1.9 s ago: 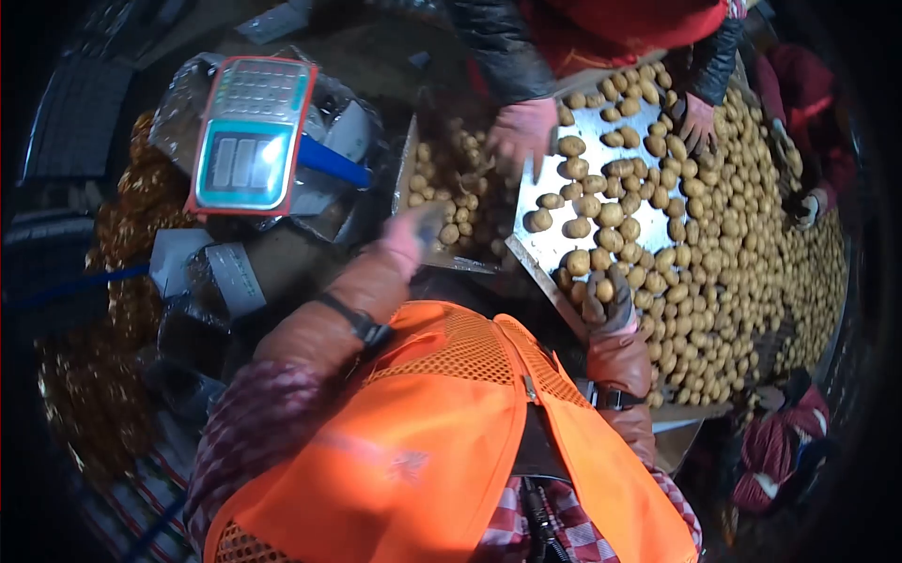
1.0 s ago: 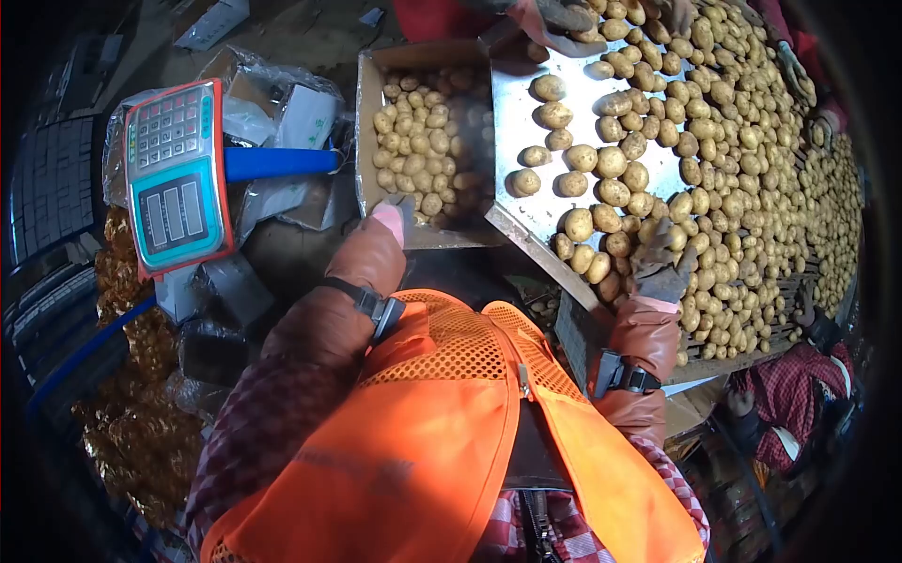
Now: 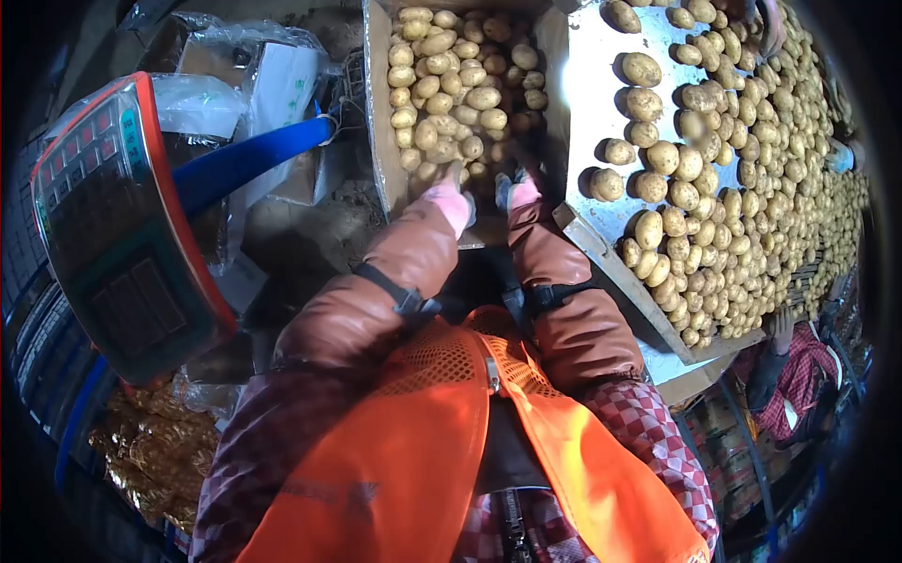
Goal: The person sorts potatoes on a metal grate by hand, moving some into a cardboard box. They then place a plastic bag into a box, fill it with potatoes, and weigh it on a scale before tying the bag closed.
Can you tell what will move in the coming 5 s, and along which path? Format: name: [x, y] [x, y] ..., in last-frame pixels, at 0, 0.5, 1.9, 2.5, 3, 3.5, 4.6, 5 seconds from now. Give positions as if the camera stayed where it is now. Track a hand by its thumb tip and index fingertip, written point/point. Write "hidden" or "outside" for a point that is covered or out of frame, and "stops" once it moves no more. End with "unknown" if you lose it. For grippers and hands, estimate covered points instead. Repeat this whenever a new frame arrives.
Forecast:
handful of potatoes: hidden hidden [472, 169] [471, 219] hidden hidden hidden hidden
left hand: [469, 197]/[459, 179] [468, 193]/[455, 143] [471, 174]/[463, 148] [510, 260]/[484, 173] [379, 139]/[399, 129] [431, 147]/[429, 144] [405, 181]/[400, 173] [436, 168]/[431, 163]
right hand: [502, 179]/[501, 153] [493, 170]/[500, 140] [489, 176]/[499, 146] [489, 237]/[498, 180] [728, 274]/[731, 235] [514, 248]/[503, 223] [515, 223]/[518, 194] [468, 176]/[477, 154]

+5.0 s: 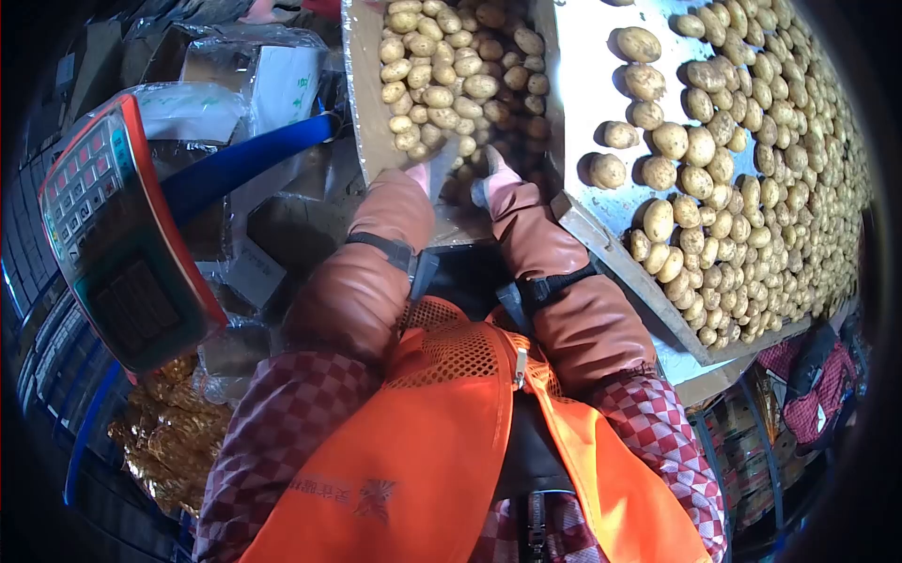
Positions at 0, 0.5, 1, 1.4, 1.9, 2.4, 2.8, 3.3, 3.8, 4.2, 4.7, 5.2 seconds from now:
handful of potatoes: hidden [463, 163] [545, 188] [644, 240] hidden hidden hidden hidden hidden hidden hidden hidden
left hand: [435, 160]/[432, 155] [461, 162]/[466, 159] [547, 168]/[535, 153] [657, 225]/[647, 214] [484, 99]/[481, 71] [473, 165]/[461, 145] [471, 177]/[461, 154] [540, 180]/[533, 151] [482, 191]/[463, 149] [478, 192]/[489, 176] [476, 191]/[473, 185] [480, 198]/[480, 191]
right hand: [469, 167]/[479, 145] [459, 187]/[468, 143] [533, 200]/[539, 130] [647, 285]/[660, 202] [801, 284]/[804, 258] [679, 253]/[683, 231] [675, 246]/[679, 224] [675, 248]/[679, 226] [666, 241]/[665, 220] [678, 264]/[678, 236] [668, 239]/[674, 216] [667, 238]/[672, 211]

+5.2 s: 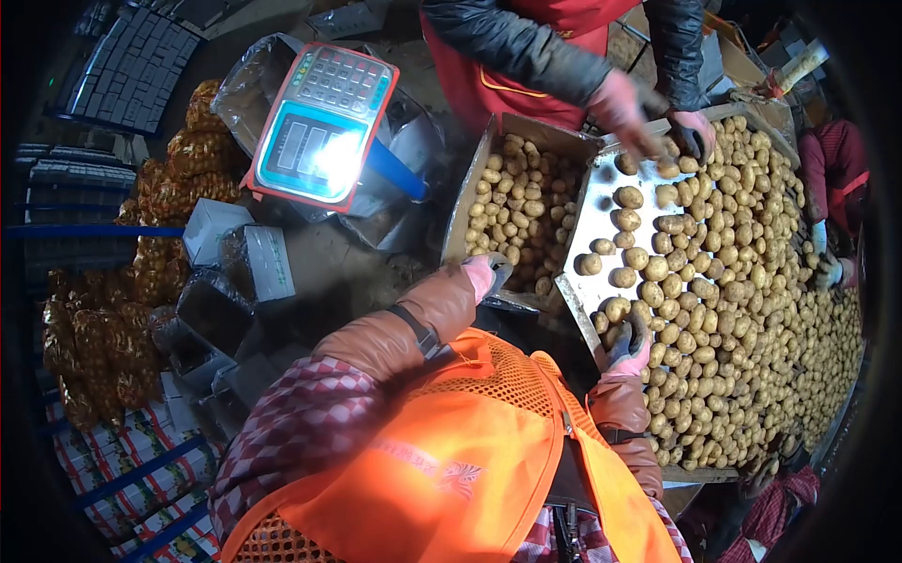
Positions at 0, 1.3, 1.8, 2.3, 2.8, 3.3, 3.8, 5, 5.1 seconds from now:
clear plastic liner bag: hidden hidden hidden hidden hidden hidden [517, 217] [502, 231] [497, 220]
left hand: [507, 269]/[509, 266] [509, 257]/[517, 235] [502, 260]/[517, 244] [502, 237]/[512, 228] [535, 207]/[537, 202] [515, 214]/[517, 212] [454, 219]/[450, 207] [427, 253]/[429, 252] [429, 262]/[431, 261]
right hand: [624, 326]/[632, 311] [625, 325]/[627, 316] [624, 326]/[633, 316] [626, 327]/[632, 318] [616, 329]/[627, 318] [627, 328]/[628, 320] [624, 326]/[630, 314] [519, 269]/[521, 261] [499, 253]/[497, 252]

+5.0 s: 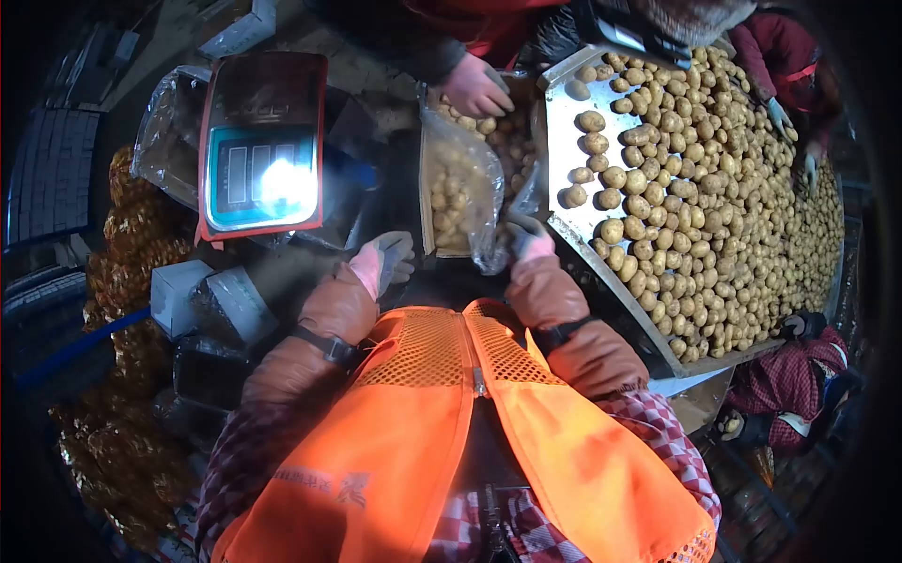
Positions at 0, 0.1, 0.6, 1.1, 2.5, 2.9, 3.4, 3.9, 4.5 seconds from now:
empty plastic-lined cardboard box: [176, 134] [176, 134] [176, 134] [176, 134] [184, 150] [159, 267] [274, 373] [338, 373] [384, 394]
clear plastic liner bag: [476, 190] [467, 181] [465, 190] [458, 183] [478, 194] stops
left hand: [410, 238]/[410, 235] [415, 246]/[414, 243] [454, 244]/[439, 240] [442, 258]/[434, 257] [242, 232]/[238, 226] [198, 308]/[199, 302] [284, 414]/[281, 409] [300, 410]/[292, 401] [301, 416]/[297, 401]
right hand: [506, 222]/[505, 214] [479, 213]/[477, 212] [621, 268]/[628, 251] [652, 290]/[666, 278] [651, 306]/[665, 289] [653, 297]/[669, 279] [662, 298]/[674, 282] [661, 296]/[672, 282] [665, 304]/[676, 290]

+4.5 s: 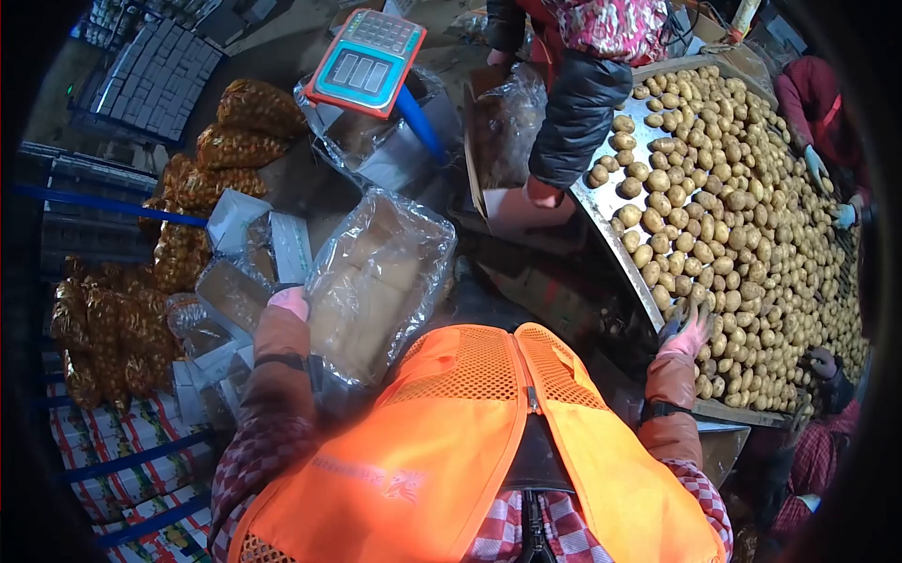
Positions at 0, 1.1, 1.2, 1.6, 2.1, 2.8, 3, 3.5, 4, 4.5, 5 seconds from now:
empty plastic-lined cardboard box: [378, 287] [534, 129] [523, 118] [509, 114] stops
white string: hidden [452, 160] [452, 160] [452, 160] [450, 161] [416, 129] [435, 131] [435, 136] [413, 131] [410, 123] [410, 133]
left hand: [296, 296]/[300, 287] [505, 191]/[505, 193] [484, 181]/[483, 176] [429, 162]/[427, 156] [421, 166]/[422, 160] [361, 120]/[362, 119] [346, 121]/[343, 118] [339, 143]/[335, 138] [381, 168]/[382, 175] [388, 164]/[372, 150] [368, 140]/[356, 128]
right hand: [680, 310]/[693, 297] [582, 284]/[588, 267] [516, 254]/[517, 237] [449, 204]/[456, 195] [447, 179]/[460, 160] [441, 125]/[439, 125] [479, 124]/[477, 123] [477, 132]/[480, 130] [443, 202]/[449, 181] [420, 129]/[431, 112] [427, 128]/[424, 122]

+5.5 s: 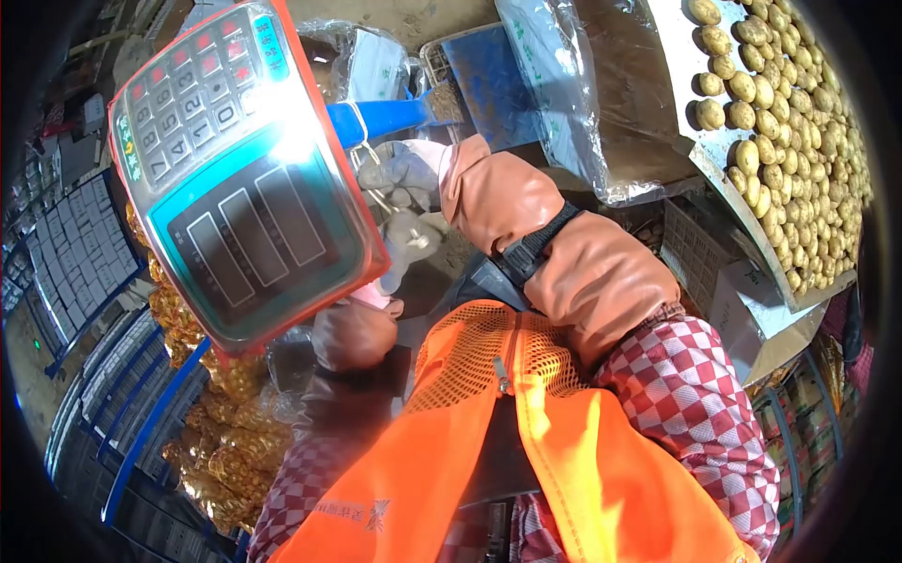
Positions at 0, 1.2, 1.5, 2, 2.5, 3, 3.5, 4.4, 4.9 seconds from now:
left hand: [390, 296]/[351, 286] [367, 280]/[354, 269] [365, 265]/[354, 261] [377, 234]/[348, 229] [397, 245]/[361, 239] [394, 232]/[370, 215] [346, 231]/[329, 210] [367, 249]/[314, 242] [357, 248]/[337, 249]
right hand: [365, 179]/[353, 180] [376, 174]/[370, 165] [379, 148]/[370, 149] [375, 152]/[369, 156] [375, 153]/[373, 159] [398, 164]/[399, 173] [399, 159]/[396, 162] [375, 155]/[383, 156] [452, 173]/[449, 137]

